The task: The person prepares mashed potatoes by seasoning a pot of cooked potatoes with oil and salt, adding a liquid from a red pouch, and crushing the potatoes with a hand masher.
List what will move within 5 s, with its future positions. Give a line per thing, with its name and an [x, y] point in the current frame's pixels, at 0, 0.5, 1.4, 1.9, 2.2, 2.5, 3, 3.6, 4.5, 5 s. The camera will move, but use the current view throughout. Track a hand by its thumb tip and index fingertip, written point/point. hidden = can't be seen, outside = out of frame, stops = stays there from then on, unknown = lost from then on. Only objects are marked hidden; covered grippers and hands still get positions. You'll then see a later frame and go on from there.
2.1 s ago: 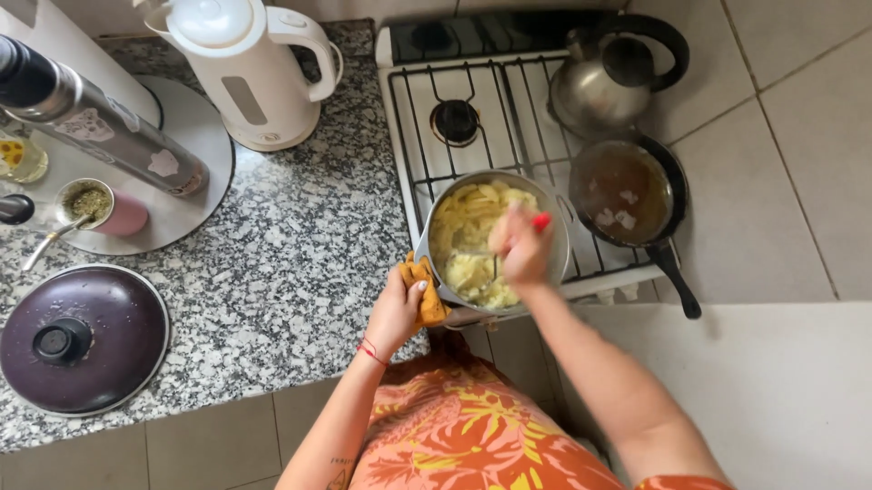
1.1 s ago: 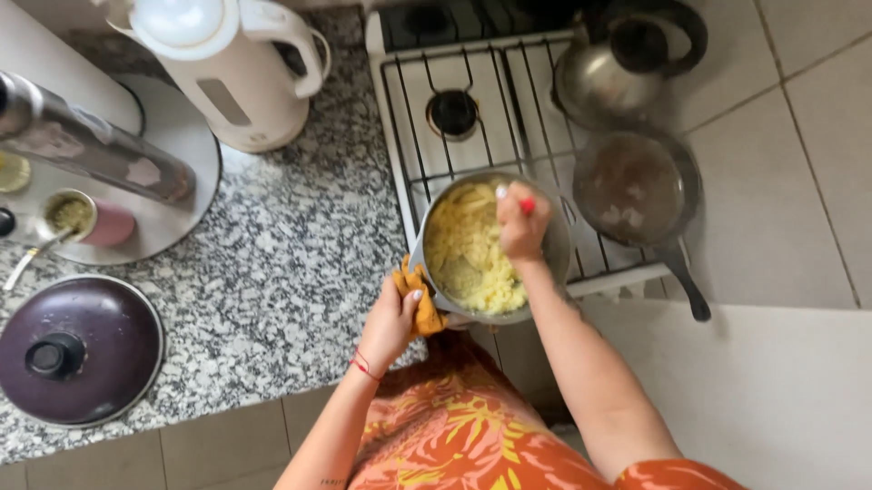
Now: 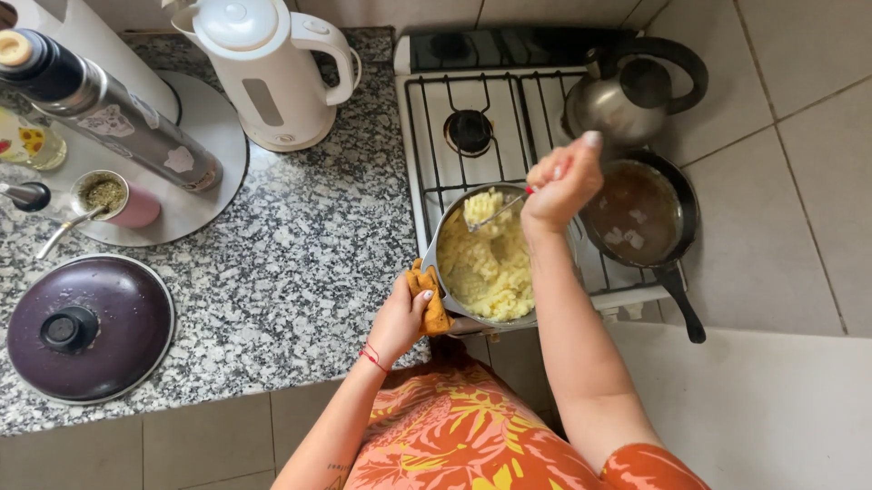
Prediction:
red-handled potato masher: [515, 201] [531, 223] [500, 218] [519, 217] [510, 220] [511, 230] [584, 226] [507, 245] [526, 232] [547, 226]
right hand: [600, 143]/[558, 179] [549, 198]/[532, 224] [490, 197]/[500, 222] [518, 196]/[527, 224] [552, 172]/[546, 208] [508, 211]/[499, 234] [661, 182]/[635, 218] [519, 221]/[504, 247] [568, 191]/[562, 226] [609, 162]/[594, 198]

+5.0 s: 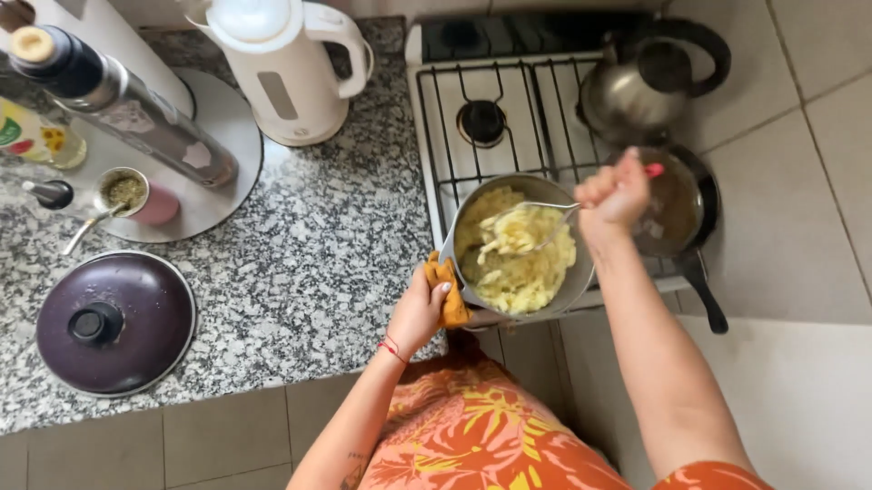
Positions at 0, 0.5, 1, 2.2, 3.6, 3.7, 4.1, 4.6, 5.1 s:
red-handled potato masher: [565, 208] [527, 202] [518, 211] [571, 225] [531, 247] [555, 228] [616, 222] [584, 221] [610, 197]
right hand: [632, 141]/[614, 179] [533, 180]/[519, 208] [508, 185]/[508, 203] [588, 186]/[583, 220] [512, 234]/[517, 256] [568, 201]/[565, 230] [711, 171]/[667, 206] [580, 203]/[566, 226] [705, 134]/[680, 174]

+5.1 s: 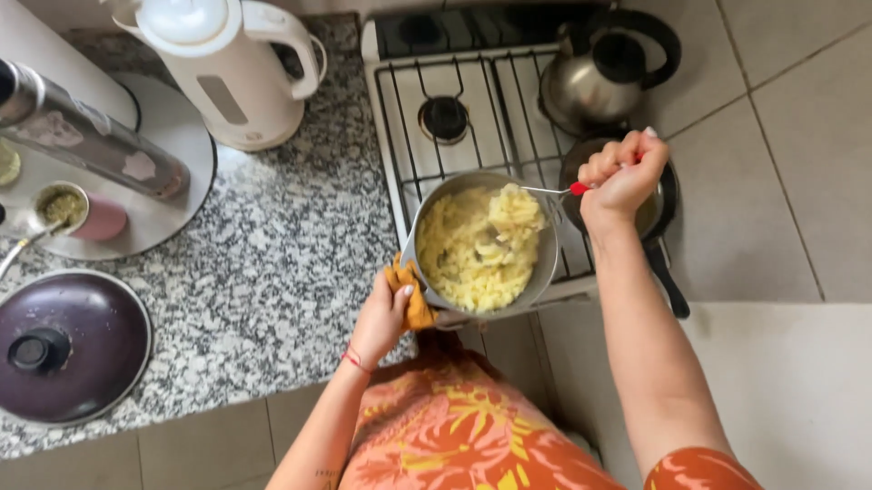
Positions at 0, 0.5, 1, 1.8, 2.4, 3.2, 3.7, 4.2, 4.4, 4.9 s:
red-handled potato masher: [564, 193] [520, 195] [455, 243] [537, 226] [501, 195] [500, 207] [454, 247] [455, 260] [484, 223] [475, 277]
right hand: [649, 127]/[629, 168] [550, 157]/[530, 194] [453, 220]/[458, 252] [603, 155]/[589, 187] [533, 146]/[522, 184] [550, 145]/[544, 178] [448, 229]/[452, 254] [478, 249]/[483, 278] [513, 186]/[507, 223] [496, 266]/[499, 294]

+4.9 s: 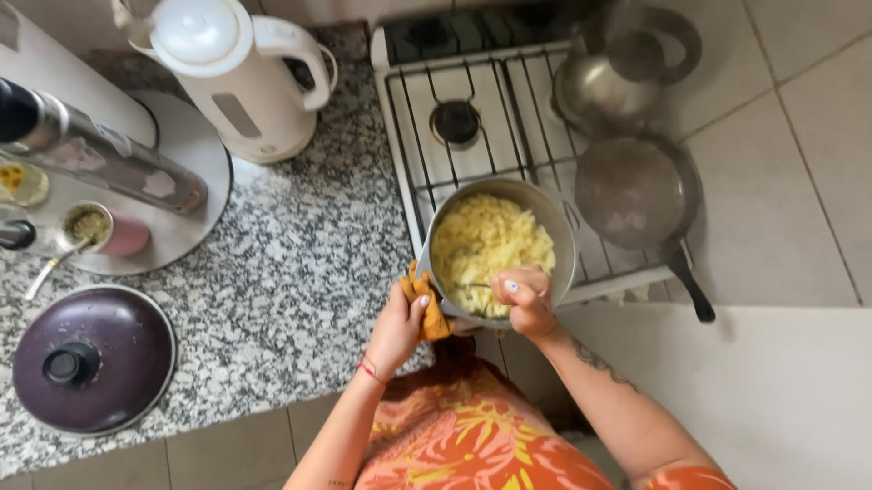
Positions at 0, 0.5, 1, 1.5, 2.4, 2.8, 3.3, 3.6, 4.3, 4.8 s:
red-handled potato masher: [488, 286] [531, 268] [572, 215] [510, 221] [532, 214] [475, 242] [485, 214] [482, 234] [522, 227] [506, 259]
right hand: [509, 275]/[512, 302] [581, 245]/[584, 273] [656, 156]/[639, 196] [518, 200]/[512, 233] [601, 153]/[591, 189] [490, 209]/[494, 242] [527, 150]/[521, 186] [491, 198]/[489, 241] [582, 173]/[577, 203] [537, 226]/[521, 257]

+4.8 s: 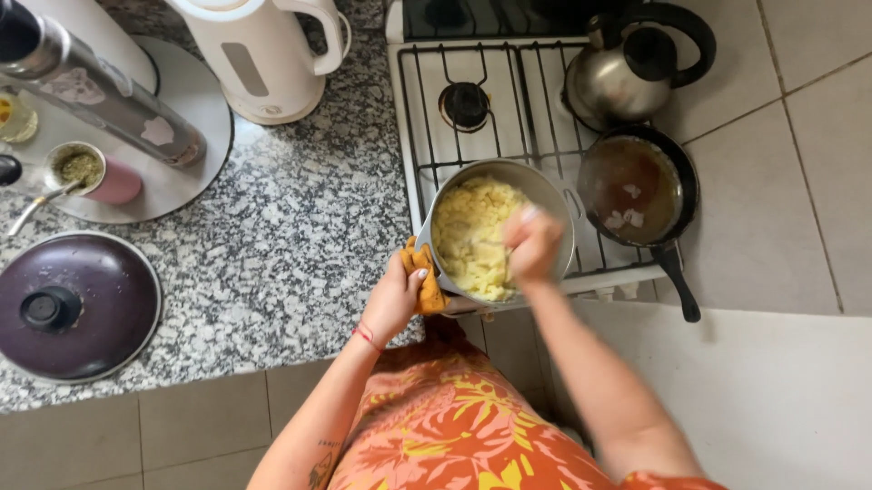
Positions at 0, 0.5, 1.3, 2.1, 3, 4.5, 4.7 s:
red-handled potato masher: [504, 242] [506, 199] [478, 230] [503, 212] [520, 216] [540, 240] [496, 258]
orange cloth: [424, 276] [425, 276] [424, 276] [422, 278] [425, 265] [418, 248] [411, 267]
right hand: [538, 211]/[519, 241] [550, 138]/[531, 173] [490, 210]/[486, 242] [531, 175]/[521, 213] [585, 169]/[574, 204] [613, 205]/[601, 242] [534, 238]/[537, 268]

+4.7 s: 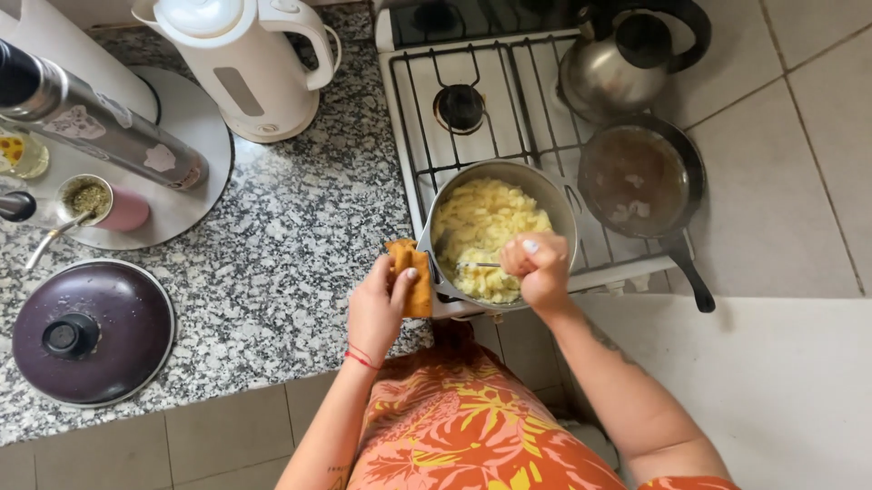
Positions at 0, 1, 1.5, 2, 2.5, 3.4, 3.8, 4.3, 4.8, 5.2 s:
red-handled potato masher: [493, 265] [498, 242] stops
orange cloth: [411, 278] [323, 260] stops
clear plastic oil bottle: [20, 152] [20, 152] outside [394, 355] [662, 314] [673, 227] [701, 279] [592, 337] [481, 323] [404, 305]
yellow bottle cap: hidden outside outside [193, 394] [281, 360] [357, 329] [373, 326] [417, 306] [407, 304] [231, 319]
left hand: [415, 270]/[402, 268] outside outside [214, 398]/[237, 377] [423, 316]/[418, 312] [358, 334]/[360, 332] [374, 330]/[372, 321] [429, 321]/[433, 290] [426, 317]/[410, 295] [245, 323]/[249, 298]
right hand: [529, 244]/[535, 273] [508, 215]/[529, 189] [350, 272]/[362, 250] [363, 420]/[391, 325] [656, 373]/[643, 293] [674, 297]/[643, 207] [689, 345]/[680, 252] [562, 389]/[617, 323] [457, 392]/[492, 329] [366, 389]/[379, 313]

